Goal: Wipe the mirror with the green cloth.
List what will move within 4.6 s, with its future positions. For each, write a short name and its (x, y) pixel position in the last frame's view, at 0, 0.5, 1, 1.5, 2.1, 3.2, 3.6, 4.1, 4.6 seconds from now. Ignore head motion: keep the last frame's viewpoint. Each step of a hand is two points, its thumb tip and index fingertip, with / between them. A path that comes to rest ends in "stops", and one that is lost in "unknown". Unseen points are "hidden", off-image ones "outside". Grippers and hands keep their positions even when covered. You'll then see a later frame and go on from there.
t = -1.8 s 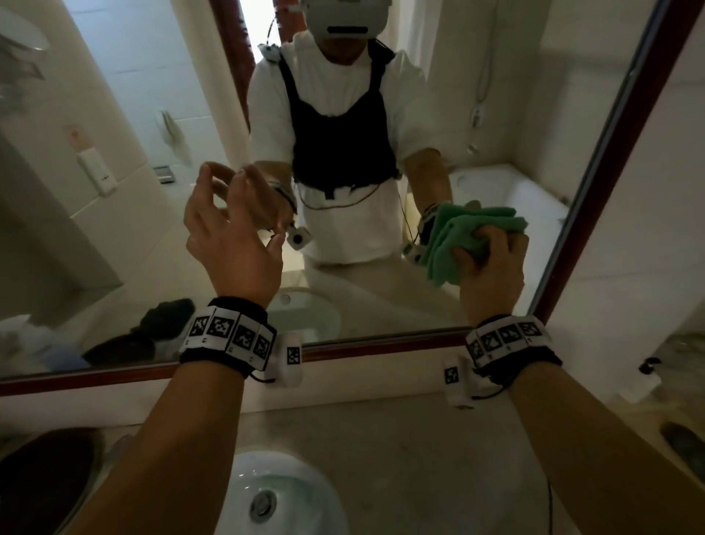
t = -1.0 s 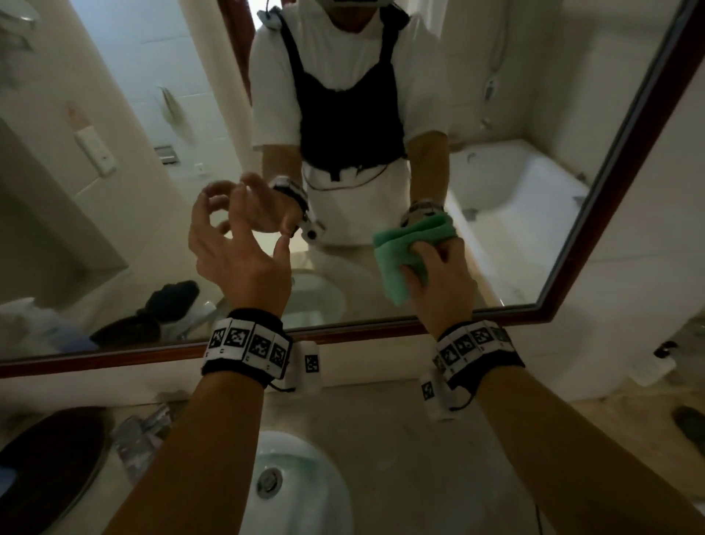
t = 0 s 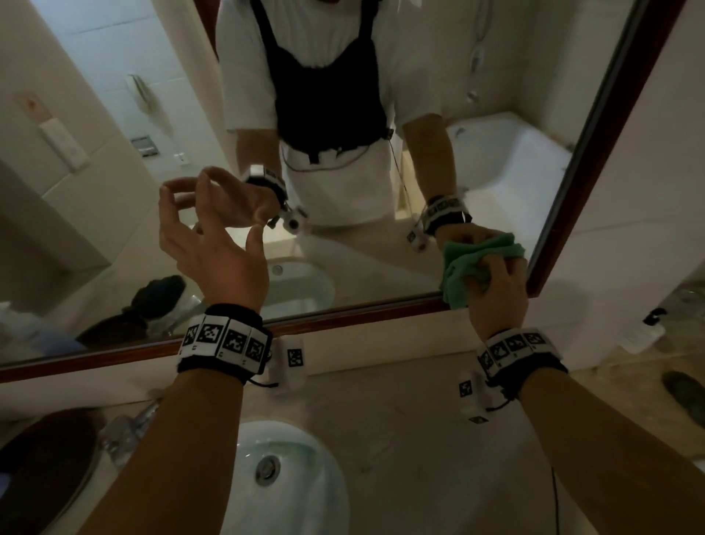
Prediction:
green cloth: (478, 268) (291, 284) (439, 247) (508, 239) (348, 223) (181, 185) outside outside outside
left hand: (260, 221)/(198, 180) (241, 259)/(215, 199) (275, 241)/(209, 187) (278, 233)/(208, 186) (198, 245)/(175, 190) (47, 205)/outside (15, 178)/outside outside outside
right hand: (468, 277)/(481, 263) (289, 289)/(297, 284) (425, 257)/(441, 237) (495, 246)/(511, 231) (333, 234)/(350, 212) (194, 219)/(185, 187) outside outside outside

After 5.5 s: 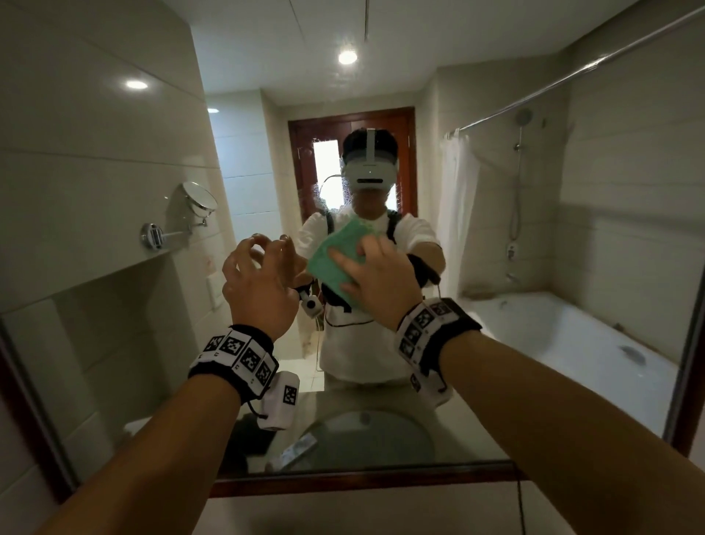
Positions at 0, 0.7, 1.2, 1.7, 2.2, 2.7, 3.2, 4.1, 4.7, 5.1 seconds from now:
green cloth: (344, 257) (437, 139) (302, 275) (294, 205) (324, 236) (510, 183) (399, 168) (251, 178) (333, 183) (335, 136)
left hand: (289, 295)/(280, 247) (275, 281)/(269, 234) (254, 278)/(255, 246) (256, 277)/(254, 249) (255, 279)/(253, 242) (271, 273)/(263, 233) (229, 280)/(218, 233) (157, 290)/(148, 246) (159, 283)/(144, 237) (155, 279)/(141, 234)
right hand: (342, 283)/(339, 247) (416, 150)/(441, 107) (306, 306)/(293, 276) (299, 231)/(289, 192) (326, 260)/(320, 218) (492, 192)/(528, 155) (377, 182)/(398, 142) (244, 198)/(247, 153) (319, 200)/(328, 155) (315, 152)/(333, 106)

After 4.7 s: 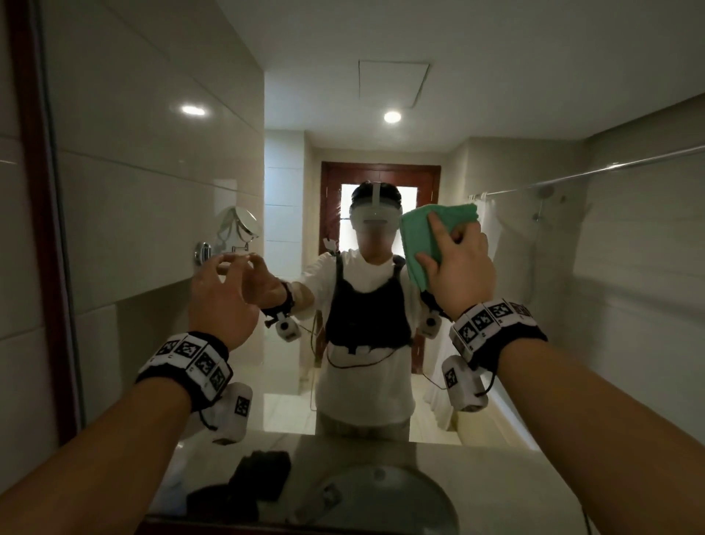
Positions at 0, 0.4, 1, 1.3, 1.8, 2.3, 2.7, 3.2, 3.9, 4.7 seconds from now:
green cloth: (435, 240) (446, 200) (286, 238) (298, 227) (243, 237) (269, 170) (213, 261) (239, 259) (211, 206) (279, 242)
left hand: (248, 309)/(243, 262) (247, 305)/(242, 260) (205, 298)/(207, 251) (201, 294)/(206, 248) (196, 288)/(198, 247) (180, 281)/(180, 238) (185, 271)/(186, 245) (237, 280)/(243, 250) (230, 228)/(214, 188) (287, 267)/(283, 226)
right hand: (420, 254)/(435, 215) (425, 211)/(448, 175) (286, 263)/(284, 223) (290, 251)/(294, 211) (242, 262)/(239, 227) (257, 187)/(264, 145) (201, 290)/(200, 257) (259, 265)/(257, 244) (333, 262)/(345, 210) (331, 263)/(345, 212)

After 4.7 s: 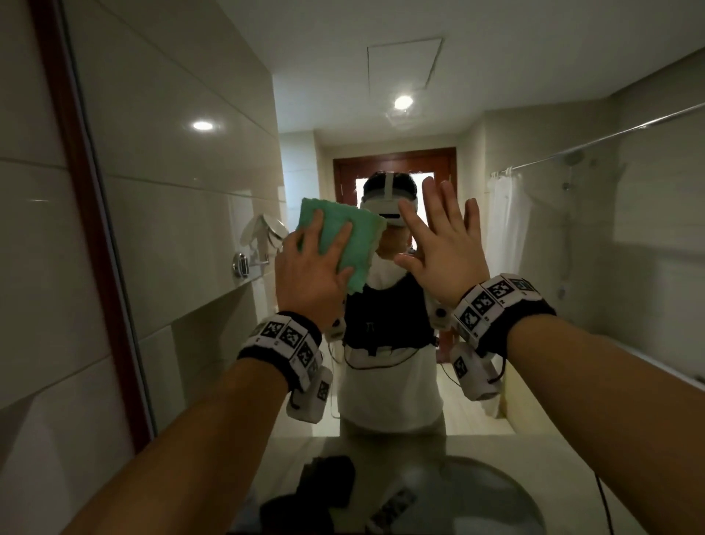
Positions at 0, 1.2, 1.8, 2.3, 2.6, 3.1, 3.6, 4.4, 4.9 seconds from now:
green cloth: (339, 240) (211, 218) (202, 230) (236, 212) (281, 170) (356, 156) (324, 219) (148, 254) (217, 258)
left hand: (350, 265)/(341, 223) (228, 239)/(212, 195) (223, 248)/(205, 208) (262, 230)/(236, 191) (307, 190)/(283, 146) (372, 186)/(363, 134) (342, 246)/(334, 199) (173, 274)/(147, 232) (238, 277)/(224, 235)
right hand: (396, 255)/(406, 198) (326, 281)/(336, 216) (326, 280)/(334, 216) (410, 246)/(430, 189) (415, 248)/(433, 191) (417, 251)/(435, 194) (412, 250)/(425, 196) (326, 287)/(345, 230) (327, 288)/(343, 232)

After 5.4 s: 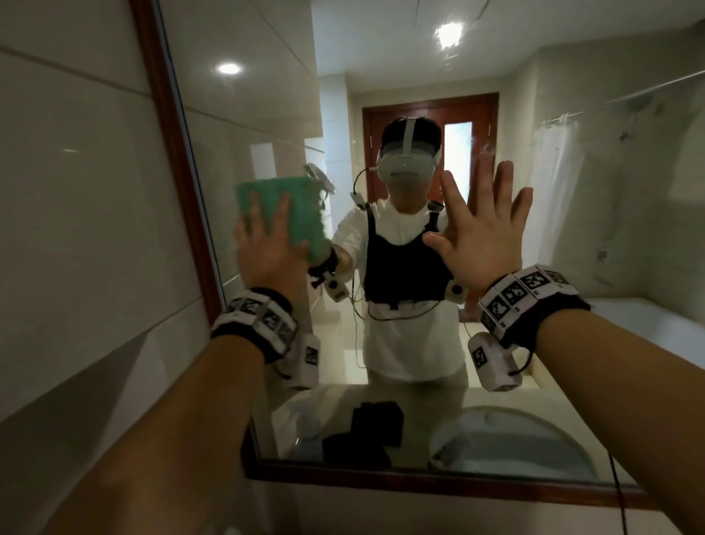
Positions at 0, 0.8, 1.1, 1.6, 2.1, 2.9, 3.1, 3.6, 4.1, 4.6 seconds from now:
green cloth: (281, 217) (405, 221) (276, 205) (278, 183) (483, 199) (379, 252) (419, 267) (331, 288) (450, 284) (402, 295)
left hand: (302, 239)/(282, 193) (417, 266)/(416, 212) (299, 230)/(277, 182) (304, 207)/(284, 155) (489, 241)/(485, 192) (407, 280)/(384, 233) (444, 296)/(432, 247) (358, 309)/(323, 272) (473, 318)/(459, 269) (424, 327)/(407, 278)
right hand: (426, 232)/(452, 171) (434, 230)/(450, 174) (427, 232)/(452, 175) (468, 227)/(470, 181) (530, 231)/(558, 175) (521, 270)/(537, 217) (501, 304)/(518, 247) (501, 302)/(521, 249) (500, 300)/(518, 253) (502, 303)/(519, 255)

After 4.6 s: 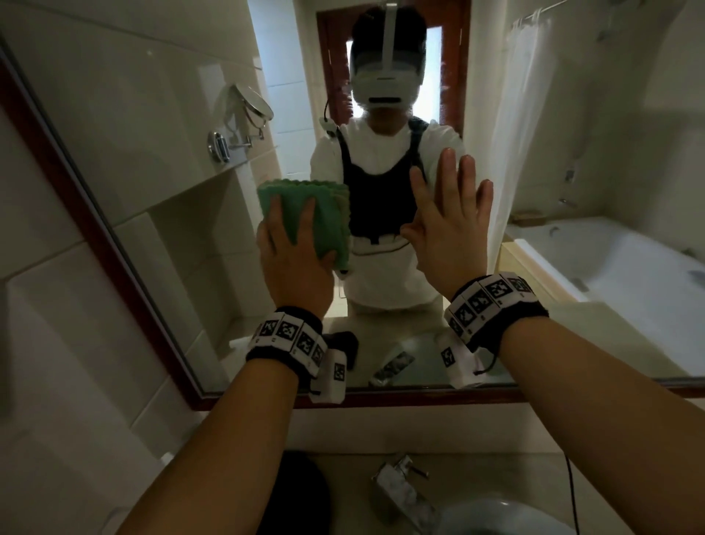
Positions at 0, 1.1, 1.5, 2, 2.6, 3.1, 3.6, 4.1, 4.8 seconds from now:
green cloth: (304, 223) (223, 238) (236, 250) (170, 280) (304, 282) (218, 297) (302, 286) (223, 316) (260, 329)
left hand: (332, 256)/(306, 204) (257, 269)/(227, 220) (265, 283)/(235, 232) (202, 305)/(159, 267) (329, 315)/(314, 272) (252, 319)/(209, 285) (329, 318)/(310, 276) (252, 332)/(217, 306) (293, 344)/(262, 318)
right hand: (409, 224)/(423, 170) (343, 266)/(347, 210) (344, 264)/(350, 212) (345, 263)/(351, 214) (344, 262)/(350, 217) (344, 263)/(349, 219) (345, 263)/(350, 222) (358, 324)/(370, 276) (360, 330)/(378, 291)

